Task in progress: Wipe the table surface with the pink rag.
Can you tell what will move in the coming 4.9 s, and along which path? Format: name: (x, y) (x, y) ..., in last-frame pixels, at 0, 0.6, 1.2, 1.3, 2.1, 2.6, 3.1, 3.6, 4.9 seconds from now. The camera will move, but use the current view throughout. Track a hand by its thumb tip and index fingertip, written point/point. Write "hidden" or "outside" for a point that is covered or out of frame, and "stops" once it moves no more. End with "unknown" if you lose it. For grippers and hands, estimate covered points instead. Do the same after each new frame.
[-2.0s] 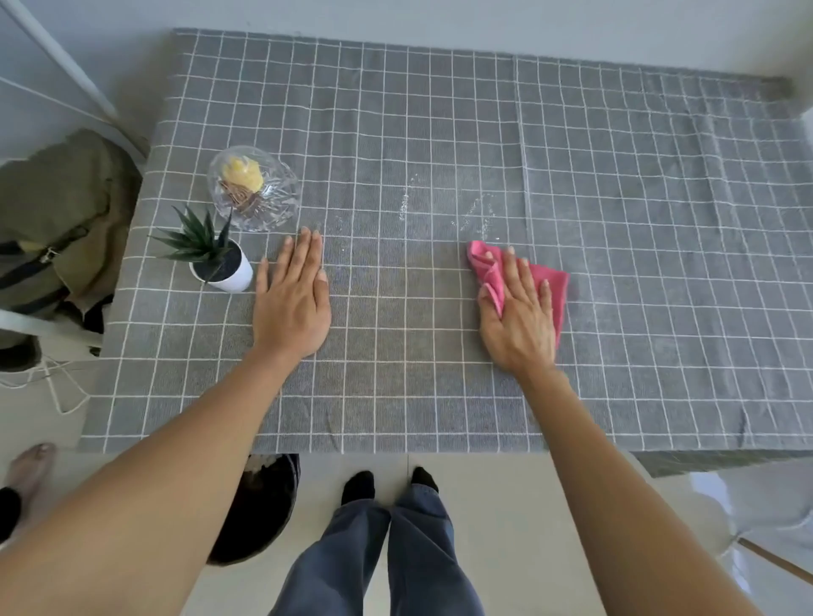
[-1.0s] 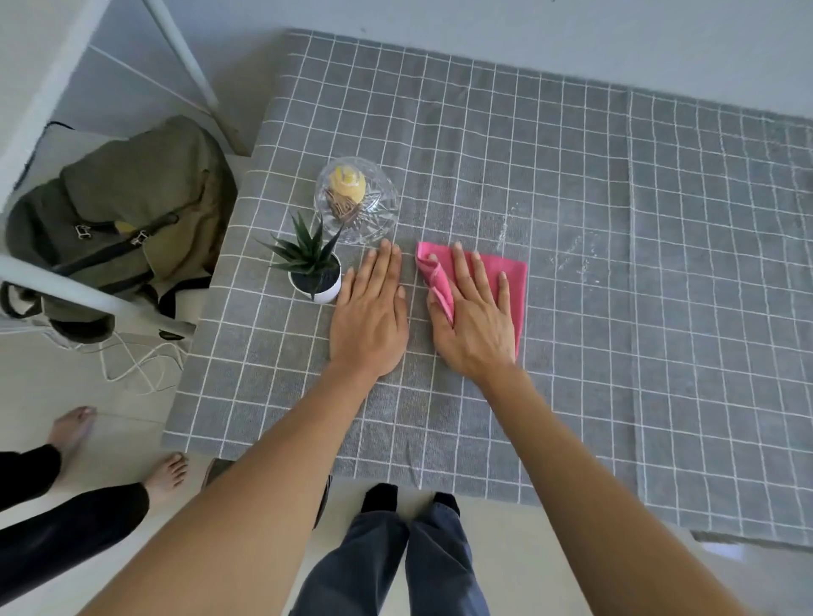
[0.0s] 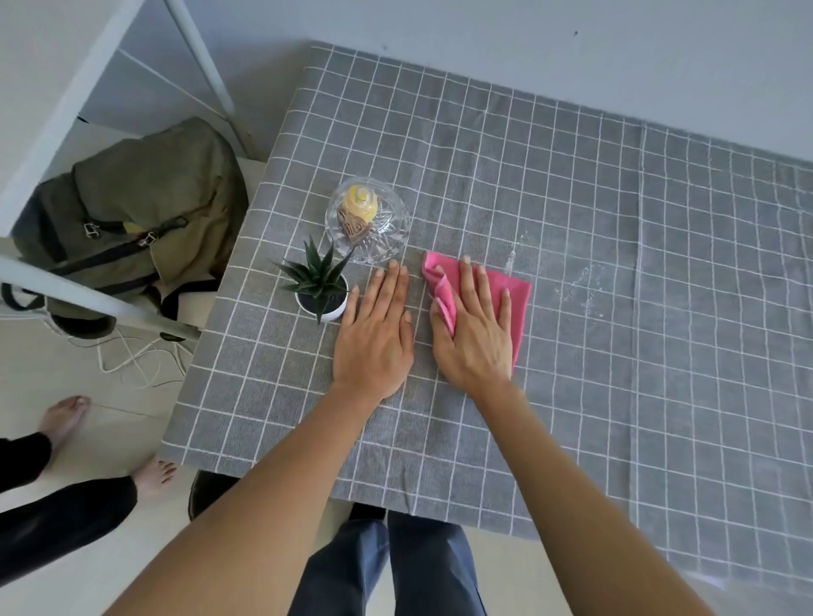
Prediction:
pink rag: (476, 305) (477, 315) (587, 284) (587, 283) (582, 261) (546, 267) (560, 279) (604, 289) (529, 295)
left hand: (405, 312)/(399, 270) (405, 312)/(398, 271) (423, 300)/(413, 259) (462, 275)/(452, 233) (454, 249)/(452, 210) stops
right hand: (437, 304)/(453, 263) (437, 319)/(445, 275) (549, 280)/(568, 245) (549, 278)/(567, 245) (549, 250)/(560, 219) (516, 261)/(521, 228) (509, 279)/(523, 238) (570, 275)/(584, 242) (483, 301)/(488, 256)

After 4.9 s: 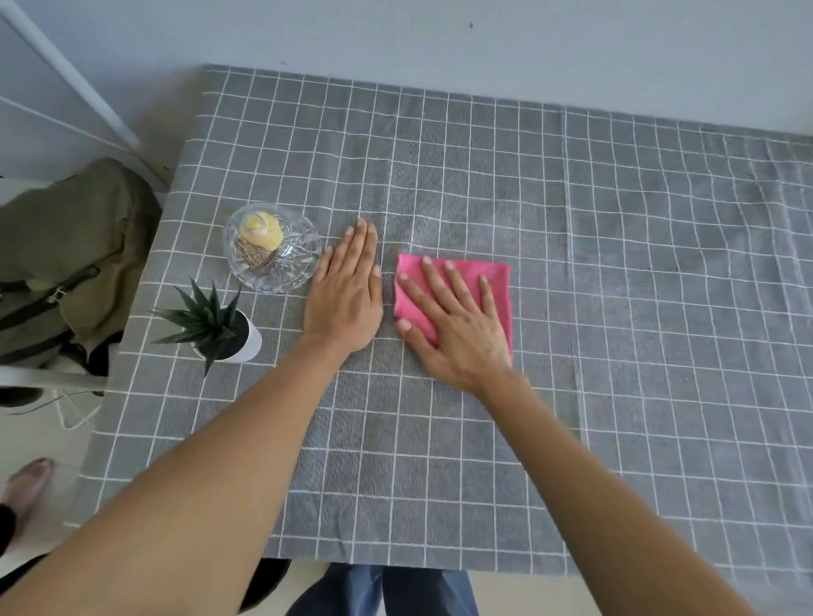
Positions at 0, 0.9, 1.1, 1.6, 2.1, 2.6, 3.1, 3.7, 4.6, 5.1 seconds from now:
pink rag: (455, 305) (479, 279) (472, 313) (478, 294) (481, 289) (483, 284) (493, 246) (494, 256) (502, 293) (595, 283)
left hand: (373, 266)/(365, 223) (401, 305)/(378, 251) (405, 308)/(376, 251) (420, 355)/(373, 257) (422, 358)/(373, 257) (421, 357)/(372, 257) (421, 357)/(372, 256) (422, 358)/(373, 257) (384, 305)/(372, 257) (381, 306)/(372, 257)
right hand: (407, 318)/(408, 269) (437, 275)/(437, 238) (434, 317)/(426, 279) (440, 295)/(431, 261) (444, 289)/(435, 255) (446, 284)/(437, 251) (457, 238)/(456, 211) (457, 248)/(452, 218) (462, 279)/(468, 245) (565, 264)/(581, 240)

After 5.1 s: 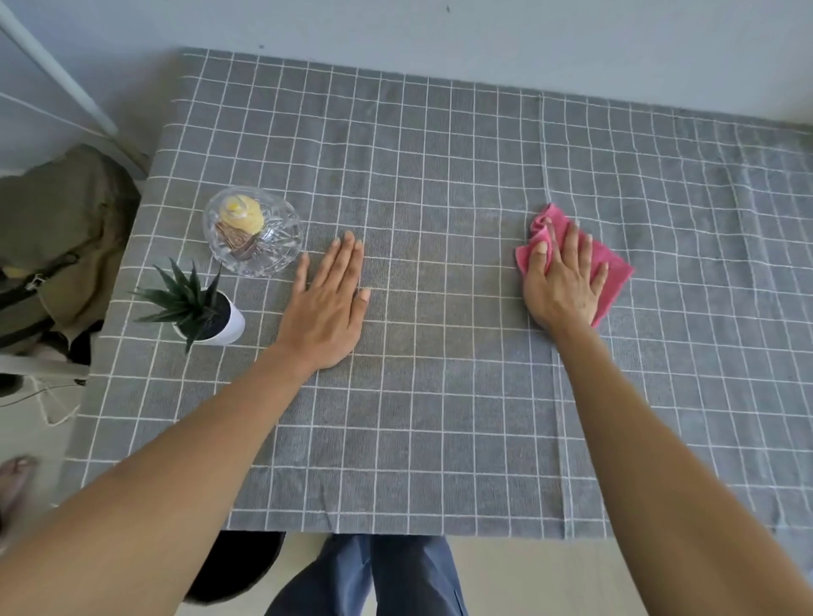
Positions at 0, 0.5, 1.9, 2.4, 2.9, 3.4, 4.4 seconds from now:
pink rag: (572, 263) (503, 246) (635, 301) (525, 323) (648, 342) (527, 399) (584, 412)
left hand: (364, 287)/(354, 240) (365, 288)/(355, 241) (398, 290)/(387, 248) (400, 291)/(391, 248) (398, 289)/(387, 246) (390, 372)/(381, 324) (365, 388)/(356, 336)
right hand: (543, 244)/(558, 222) (468, 240)/(470, 208) (607, 281)/(624, 257) (490, 318)/(487, 279) (617, 322)/(627, 292) (492, 395)/(491, 349) (547, 398)/(556, 358)

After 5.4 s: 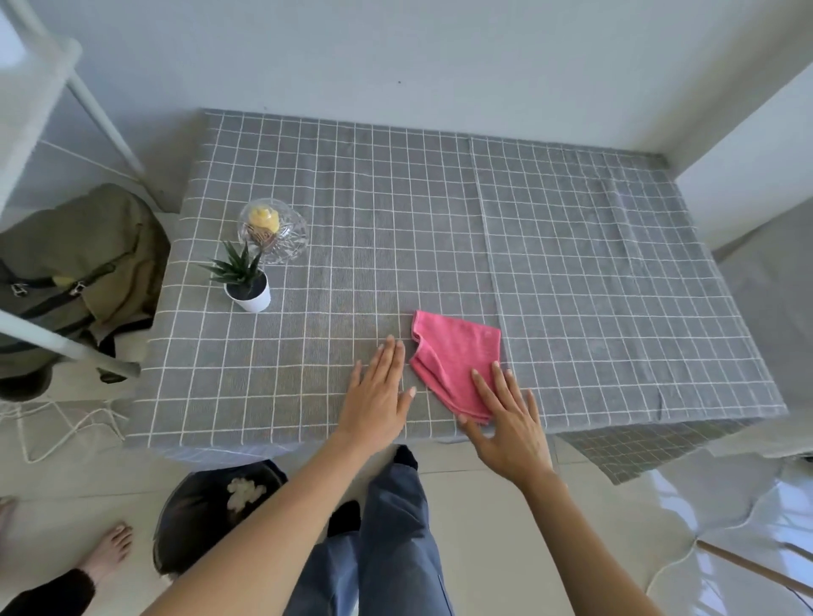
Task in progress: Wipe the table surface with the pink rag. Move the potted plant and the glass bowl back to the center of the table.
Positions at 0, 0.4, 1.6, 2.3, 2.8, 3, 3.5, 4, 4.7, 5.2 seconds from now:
pink rag: (456, 361) (454, 346) (590, 291) (745, 287) (690, 344) (690, 348) (703, 365) (688, 366) (696, 353) (696, 353)
left hand: (413, 381)/(396, 338) (454, 392)/(440, 339) (564, 300)/(569, 259) (731, 287)/(747, 247) (702, 376)/(695, 347) (706, 381)/(697, 352) (745, 403)/(701, 362) (706, 348)/(683, 318) (671, 336)/(640, 306) (597, 281)/(561, 248)
right hand: (460, 416)/(475, 369) (482, 383)/(478, 363) (643, 295)/(631, 260) (797, 293)/(788, 259) (739, 377)/(723, 347) (740, 380)/(725, 351) (754, 402)/(737, 361) (724, 347)/(713, 321) (716, 329)/(707, 305) (672, 268)/(660, 242)

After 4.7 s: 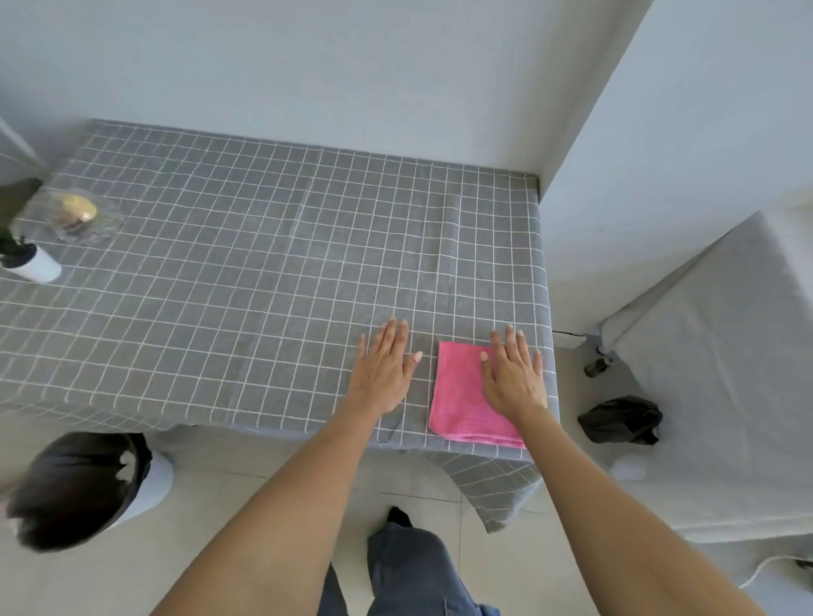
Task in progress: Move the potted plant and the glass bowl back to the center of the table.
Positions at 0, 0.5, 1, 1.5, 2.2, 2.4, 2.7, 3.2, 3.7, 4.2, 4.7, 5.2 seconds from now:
small plant in white pot: (25, 258) (25, 258) (25, 258) (25, 258) (25, 258) (38, 264) (42, 265) (44, 255) (131, 217) (243, 209) (278, 190) (275, 187)
glass bowl with shells: (83, 217) (83, 217) (83, 217) (83, 217) (83, 217) (84, 218) (90, 221) (118, 223) (225, 226) (320, 223) (332, 201) (329, 198)
left hand: (418, 351)/(403, 318) (272, 276)/(259, 242) (67, 281)/(53, 249) (20, 286)/outside (55, 254)/outside (55, 253)/(5, 249) (57, 255)/(25, 255) (59, 246)/(20, 240) (147, 215)/(119, 200) (255, 216)/(236, 196) (291, 197)/(273, 183) (287, 198)/(258, 167)
right hand: (486, 353)/(496, 328) (359, 271)/(376, 247) (157, 255)/(179, 226) (86, 236)/(97, 207) (59, 236)/(74, 177) (58, 247)/(65, 185) (64, 246)/(72, 192) (96, 247)/(101, 193) (197, 244)/(220, 195) (289, 232)/(326, 196) (302, 209)/(340, 174) (296, 203)/(340, 168)

